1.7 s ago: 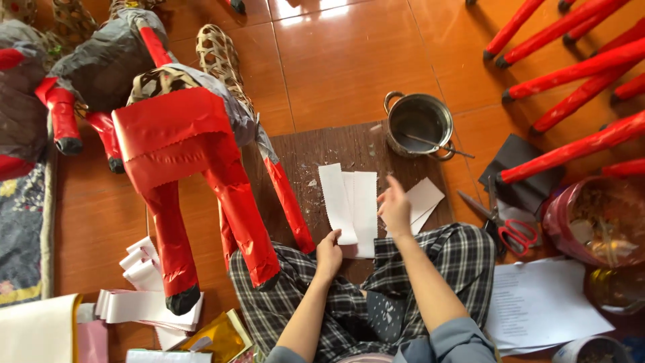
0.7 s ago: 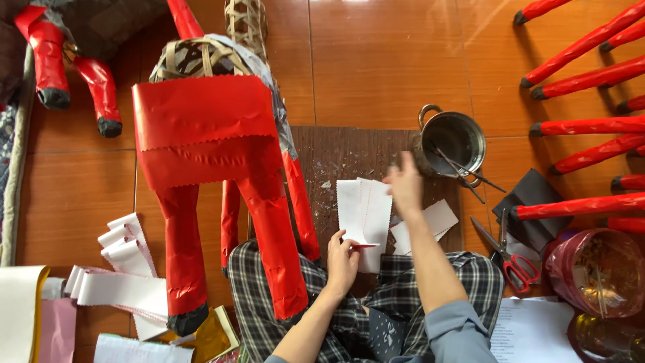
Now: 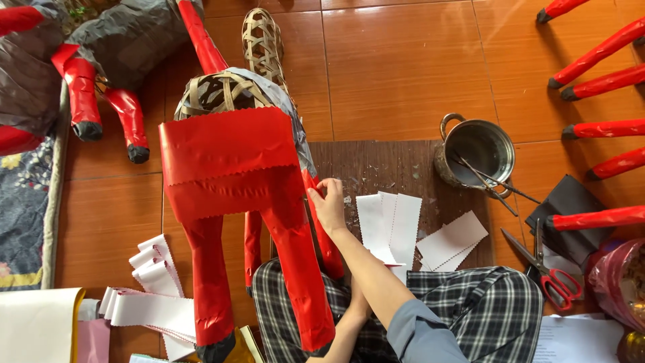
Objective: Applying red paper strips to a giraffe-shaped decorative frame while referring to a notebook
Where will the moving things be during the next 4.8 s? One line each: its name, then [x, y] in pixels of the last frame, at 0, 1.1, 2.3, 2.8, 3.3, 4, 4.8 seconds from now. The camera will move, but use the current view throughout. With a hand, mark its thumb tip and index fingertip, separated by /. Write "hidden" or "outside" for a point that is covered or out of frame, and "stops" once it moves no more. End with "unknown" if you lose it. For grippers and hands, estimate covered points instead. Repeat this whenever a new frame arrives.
red paper strip with white back: [373, 230] [369, 244] [160, 181] [204, 119] [222, 124] [230, 133] [231, 135]
left hand: [363, 252]/[364, 247] [374, 272]/[361, 248] [18, 231]/outside [123, 146]/[129, 112] [132, 152]/[141, 125] [159, 159]/[164, 130] [169, 169]/[176, 141]
right hand: [309, 189]/[319, 188] [358, 215]/[352, 206] [295, 143]/[301, 158] [285, 98]/[293, 113] [301, 104]/[311, 117] [303, 138]/[281, 109] [298, 137]/[289, 115]

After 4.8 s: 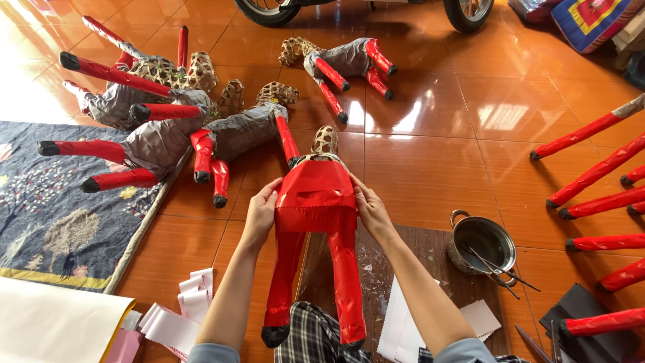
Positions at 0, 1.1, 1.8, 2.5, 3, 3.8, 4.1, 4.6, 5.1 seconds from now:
bamboo giraffe frame with red legs: [316, 202] [315, 199] [321, 195] [347, 160] [354, 200] [356, 189] [357, 188] [363, 188] [363, 188]
red paper strip with white back: [406, 328] [406, 328] [406, 328] [406, 328] [406, 328] [406, 328] [406, 328] [428, 313] [430, 305]
left hand: [274, 193]/[282, 178] [274, 201]/[278, 190] [271, 227]/[281, 220] [329, 278]/[313, 247] [357, 256]/[349, 240] [336, 277]/[331, 275] [329, 283]/[325, 285] [391, 334]/[392, 330] [393, 322]/[393, 326]
right hand: [356, 186]/[351, 175] [356, 188]/[347, 170] [369, 217]/[366, 202] [369, 305]/[369, 272] [376, 284]/[372, 264] [371, 280]/[373, 257] [400, 325]/[401, 304] [406, 350]/[406, 345] [403, 341]/[405, 331]

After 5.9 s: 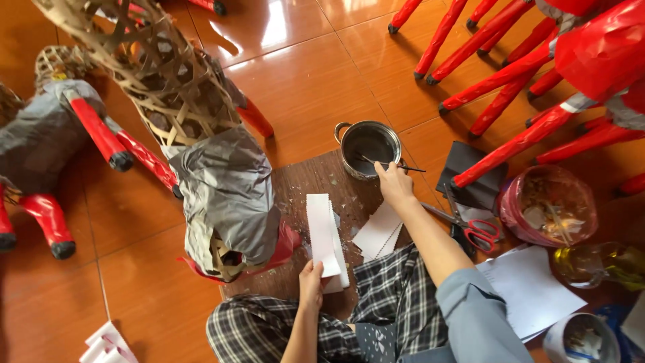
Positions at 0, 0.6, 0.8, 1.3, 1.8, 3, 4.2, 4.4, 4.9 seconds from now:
red paper strip with white back: [321, 234] [318, 235] [320, 235] [322, 240] [324, 237] [324, 248] [324, 248] [321, 255] [277, 337]
thin glue brush: [378, 164] [357, 179] [356, 195] [325, 223] [357, 296] [337, 223] [381, 179] stops
left hand: [322, 262]/[325, 257] [320, 260]/[324, 257] [320, 258]/[323, 257] [328, 265]/[327, 262] [328, 270]/[327, 267] [327, 276]/[323, 276] [326, 290]/[329, 274] [325, 289]/[325, 285] [236, 354]/[233, 354]
right hand: [391, 184]/[378, 163] [369, 198]/[358, 196] [372, 208]/[365, 202] [350, 250]/[336, 231] [381, 326]/[367, 309] [352, 254]/[344, 235] [353, 300]/[337, 297] [343, 287]/[338, 274] [334, 292]/[333, 290]

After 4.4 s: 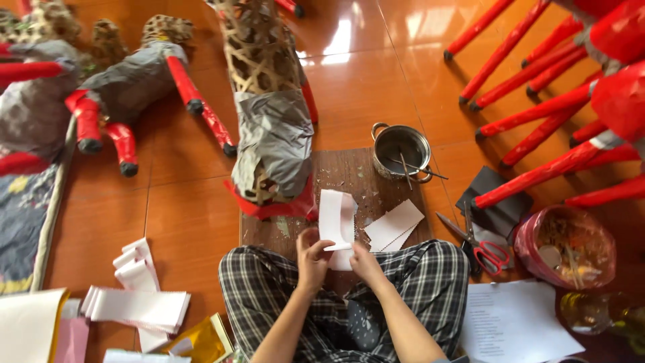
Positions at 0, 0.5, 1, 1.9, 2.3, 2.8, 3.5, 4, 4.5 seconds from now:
red paper strip with white back: [336, 220] [293, 244] [270, 205] [277, 211] [280, 214] [279, 208] [274, 200] stops
red paper strip with white back: [346, 227] [346, 227] [346, 227] [346, 227] [346, 227] [346, 227] [346, 227] [337, 213] [336, 222]
left hand: [331, 251]/[332, 245] [252, 257]/[251, 253] [211, 185]/[226, 187] [231, 180]/[239, 185] [234, 179]/[241, 181] [221, 196]/[222, 170] [214, 219]/[215, 203] [324, 229]/[329, 237] [328, 235]/[333, 236]
right hand: [347, 259]/[345, 248] [340, 244]/[339, 242] [313, 184]/[307, 188] [315, 183]/[314, 189] [315, 177]/[308, 161] [322, 167]/[322, 145] [324, 204]/[326, 198] [334, 244]/[334, 237] [378, 186]/[379, 187]

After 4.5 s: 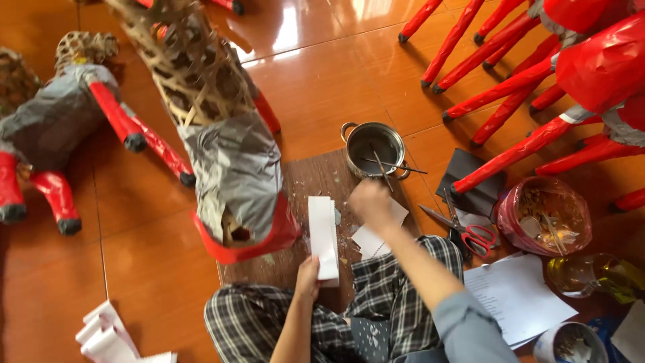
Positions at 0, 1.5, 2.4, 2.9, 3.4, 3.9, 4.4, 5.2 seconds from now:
red paper strip with white back: [322, 237] [323, 238] [323, 236] [325, 242] [327, 244] [327, 241] [328, 243] [230, 256]
thin glue brush: [383, 170] [329, 210] [349, 285] [331, 221] [325, 219] [383, 180] stops
left hand: [317, 254]/[322, 253] [325, 259]/[324, 256] [327, 260]/[328, 260] [328, 266]/[326, 266] [329, 269]/[326, 267] [327, 290]/[333, 267] [328, 260]/[329, 252] [161, 277]/[168, 277]
right hand: [363, 197]/[364, 197] [352, 239]/[337, 224] [377, 323]/[362, 303] [349, 247]/[341, 232] [342, 247]/[333, 232] [391, 184]/[376, 183] [343, 266]/[344, 230] [288, 238]/[293, 235]

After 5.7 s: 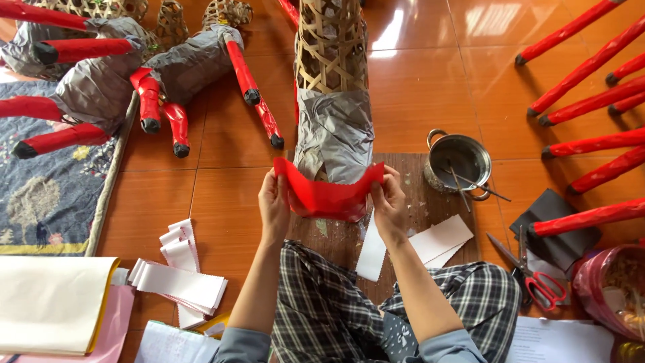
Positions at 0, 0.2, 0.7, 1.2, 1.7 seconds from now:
left hand: [281, 174]/[290, 178] [282, 173]/[291, 179] [289, 168]/[291, 156] [279, 175]/[271, 158] [291, 184]/[295, 160]
right hand: [374, 182]/[369, 189] [372, 184]/[364, 192] [374, 177]/[377, 153] [381, 181]/[384, 152] [367, 193]/[369, 164]

